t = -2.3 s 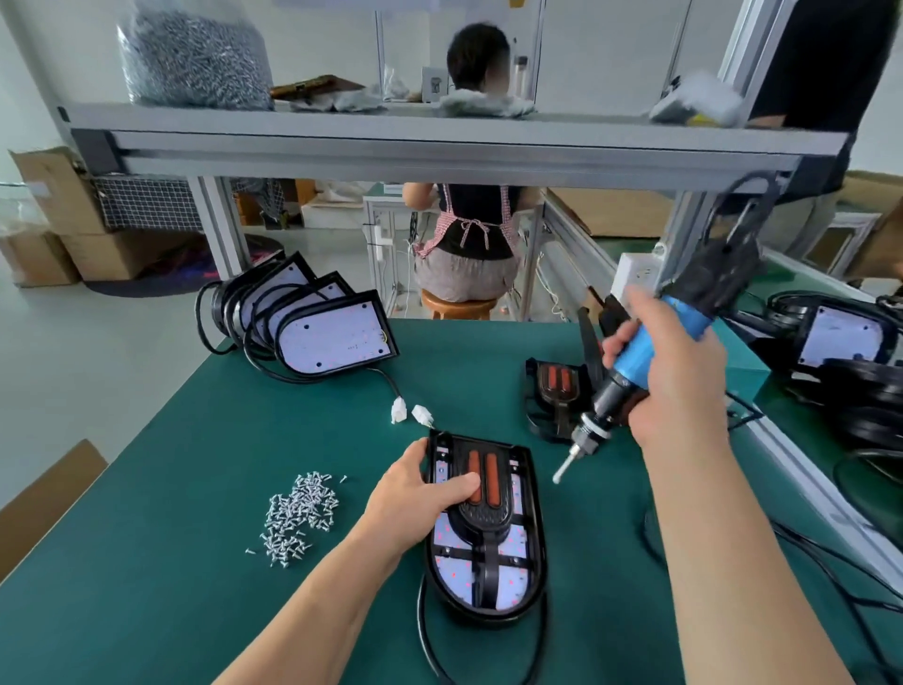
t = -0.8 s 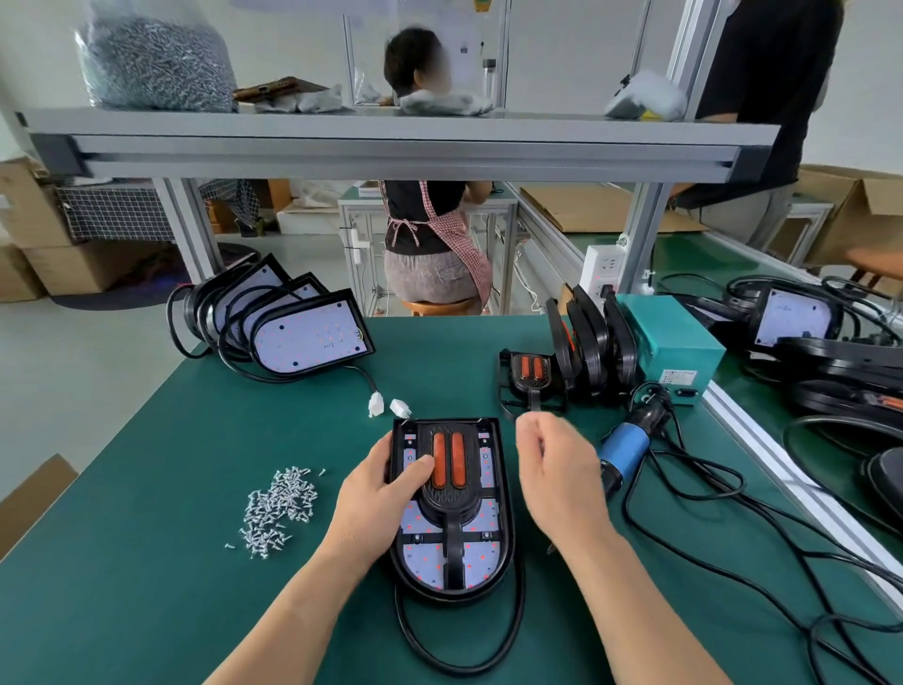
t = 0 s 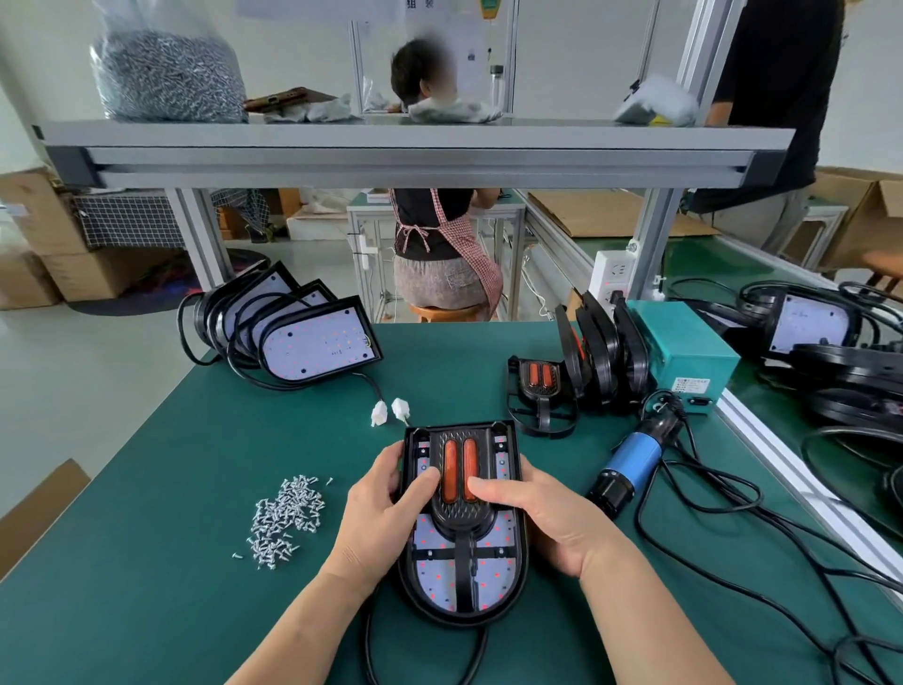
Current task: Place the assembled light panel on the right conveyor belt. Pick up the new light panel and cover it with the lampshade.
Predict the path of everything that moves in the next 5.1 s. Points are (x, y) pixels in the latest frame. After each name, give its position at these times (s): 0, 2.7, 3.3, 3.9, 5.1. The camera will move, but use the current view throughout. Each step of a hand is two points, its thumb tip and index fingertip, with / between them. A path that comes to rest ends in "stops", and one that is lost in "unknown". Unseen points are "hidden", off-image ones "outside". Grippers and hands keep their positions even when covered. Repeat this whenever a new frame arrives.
light panel with black and orange lampshade fitted: (463, 520) outside (844, 401) stops
white light panel with black rim and cable: (317, 343) (317, 343) (317, 343) (317, 343) (339, 345)
left hand: (437, 467)/(434, 446) (434, 478)/(441, 471) (437, 482)/(443, 473) (436, 486)/(441, 474) (285, 360)/(281, 334)
right hand: (465, 489)/(460, 458) outside (630, 402)/(663, 374) (470, 446)/(478, 409) (442, 450)/(444, 412)

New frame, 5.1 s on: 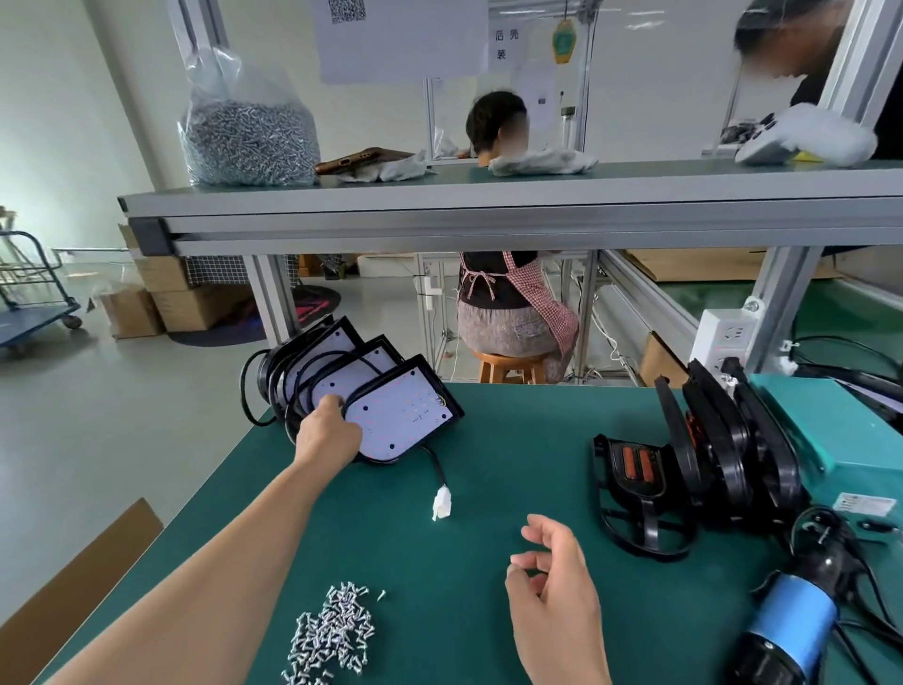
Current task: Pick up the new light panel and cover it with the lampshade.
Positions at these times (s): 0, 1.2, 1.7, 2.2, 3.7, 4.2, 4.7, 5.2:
white light panel with black rim and cable: (399, 411) (540, 539) (568, 619) (573, 642) (579, 671) (587, 673) outside outside
black lampshade with two orange strips: (641, 486) (641, 486) (637, 493) (655, 484) (580, 644) (579, 623) (612, 669) outside
left hand: (342, 429)/(339, 398) (503, 597)/(502, 558) (502, 611)/(509, 620) (497, 616)/(512, 579) (504, 611)/(519, 606) (502, 611)/(496, 653) (515, 619)/(488, 674) (378, 626)/(371, 593)
right hand: (516, 567)/(520, 517) (550, 548)/(589, 488) (660, 569)/(643, 525) (670, 529)/(677, 527) (609, 574)/(612, 558) (622, 523)/(594, 516) (618, 527)/(614, 528) (595, 534)/(591, 545)

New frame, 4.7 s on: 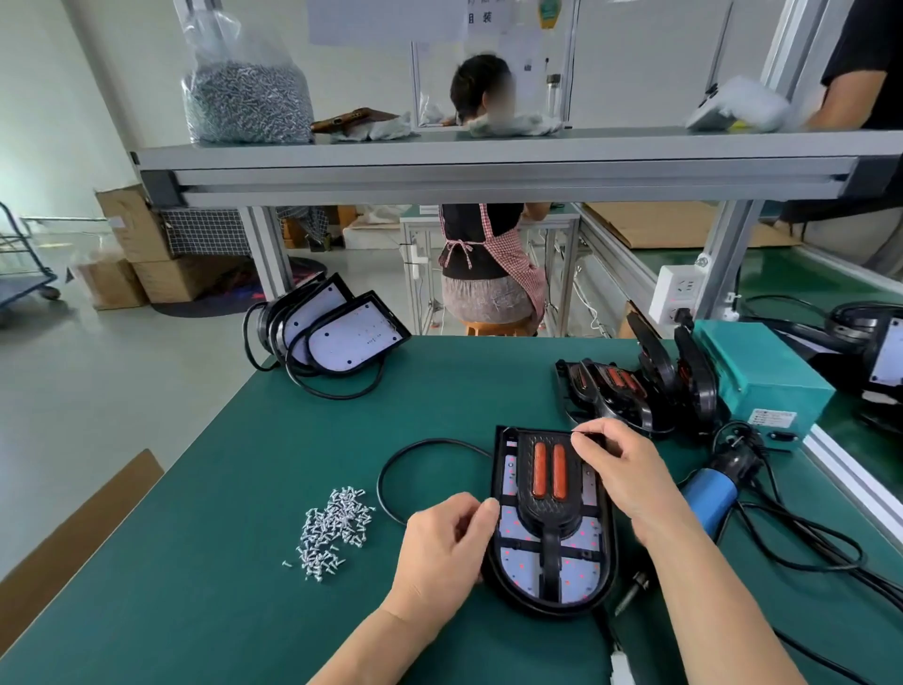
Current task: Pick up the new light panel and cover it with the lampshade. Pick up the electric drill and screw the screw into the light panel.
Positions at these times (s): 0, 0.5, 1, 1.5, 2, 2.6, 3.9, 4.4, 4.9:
white light panel with black rim and cable: (550, 520) (525, 552) stops
black lampshade with two orange strips: (549, 497) (524, 526) stops
left hand: (486, 500)/(464, 540) (375, 518)/(369, 495) (360, 510)/(367, 510) (351, 505)/(346, 519) (342, 511)/(363, 504) (348, 500)/(351, 497) (505, 539)/(521, 541) (508, 533)/(517, 538) (508, 529)/(514, 539)
right hand: (573, 435)/(569, 434) (553, 438)/(549, 446) (541, 445)/(540, 456) (532, 464)/(538, 480) (530, 464)/(535, 480) (530, 463)/(539, 482) (610, 412)/(614, 430) (641, 492)/(743, 457) (669, 503)/(747, 473)

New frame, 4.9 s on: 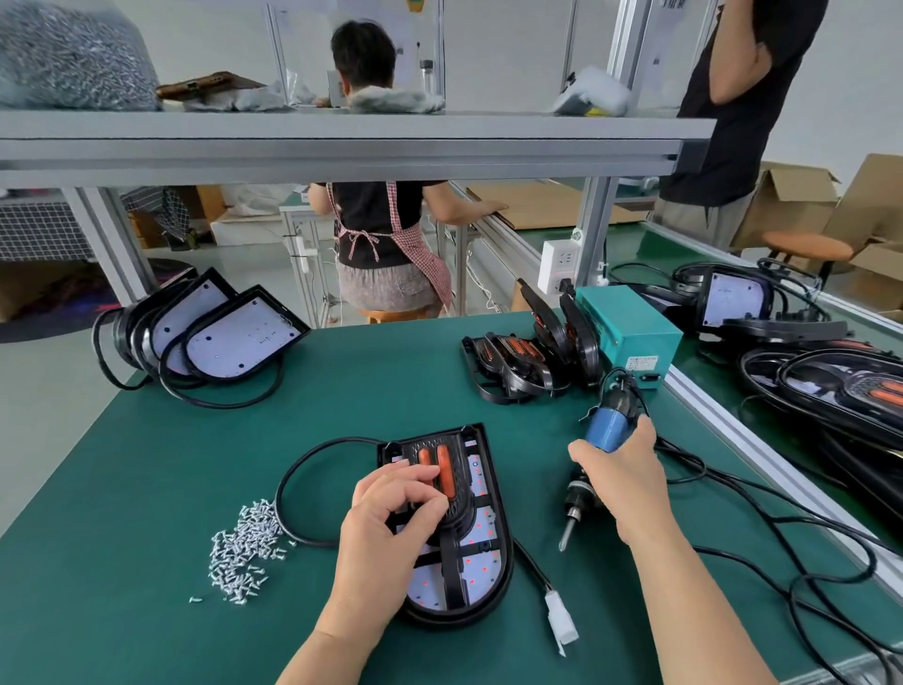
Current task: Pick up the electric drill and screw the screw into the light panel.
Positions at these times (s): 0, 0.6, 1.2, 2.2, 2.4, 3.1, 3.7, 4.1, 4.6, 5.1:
blue and black electric screwdriver: (602, 441) (646, 428) (548, 374) (558, 377) (561, 378) (561, 386) (557, 393) (557, 392) (555, 397) (553, 399)
small silver screw: hidden hidden (426, 477) (430, 453) (434, 451) (431, 450) stops
left hand: (440, 503)/(448, 510) (435, 504)/(446, 499) (419, 489)/(429, 494) (422, 451)/(433, 454) (425, 448)/(436, 452) (426, 444)/(433, 445) (418, 446)/(424, 444) stops
right hand: (575, 449)/(631, 412) (637, 388)/(617, 397) (546, 341)/(534, 338) (553, 332)/(548, 339) (556, 333)/(553, 342) (548, 340)/(552, 353) (545, 347)/(549, 362) (545, 348)/(549, 363) (543, 352)/(546, 368) (539, 355)/(545, 368)

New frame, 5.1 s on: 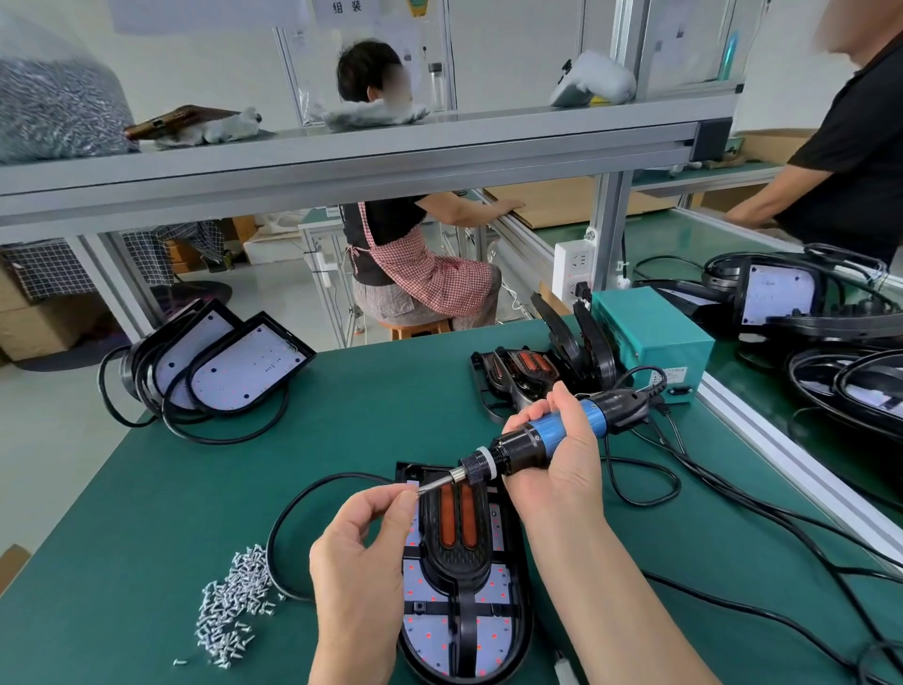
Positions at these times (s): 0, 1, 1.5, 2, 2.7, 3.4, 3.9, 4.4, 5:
blue and black electric screwdriver: (557, 431) (556, 432) (557, 431) (558, 428) (574, 411) (570, 354) (562, 361) (545, 359) (521, 362)
small silver screw: (418, 491) (416, 492) (418, 491) (422, 496) (432, 501) (500, 494) (495, 494) stops
left hand: (410, 493)/(413, 488) (406, 488)/(413, 487) (410, 493)/(415, 488) (418, 497)/(421, 493) (444, 530)/(393, 447) (459, 521)/(435, 486) stops
right hand: (542, 379)/(550, 393) (545, 381)/(550, 397) (546, 381)/(550, 398) (545, 379)/(552, 394) (559, 359)/(569, 371) (533, 320)/(550, 330) (523, 332)/(537, 334) (500, 342)/(522, 338) (479, 360)/(485, 346)

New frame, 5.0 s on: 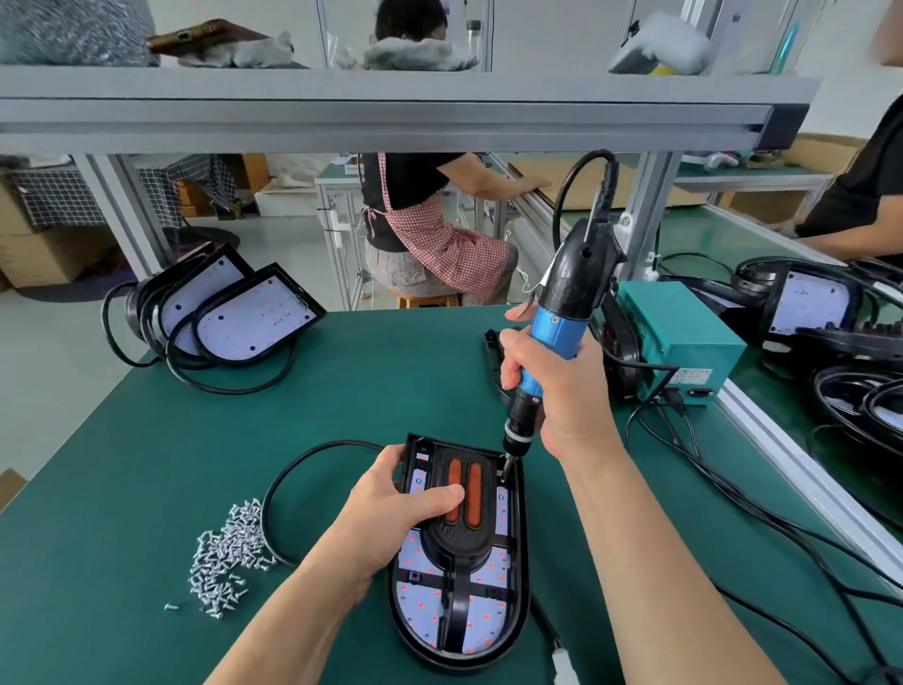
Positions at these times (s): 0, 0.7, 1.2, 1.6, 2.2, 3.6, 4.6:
blue and black electric screwdriver: (550, 343) (649, 419) (613, 433) (615, 434) (609, 432) (631, 436) (619, 439)
white light panel with black rim and cable: (459, 551) (484, 547) stops
black lampshade with two orange strips: (460, 523) (483, 519) stops
left hand: (463, 495)/(440, 456) (476, 484)/(451, 456) (254, 540)/(260, 544) (275, 548)/(269, 542) (248, 523)/(241, 538) (476, 502)/(489, 512) (474, 496)/(484, 506)
right hand: (506, 335)/(513, 321) (655, 366)/(635, 376) (613, 385)/(601, 394) (613, 386)/(603, 392) (604, 384)/(595, 389) (623, 387)/(626, 405) (607, 388)/(613, 405)

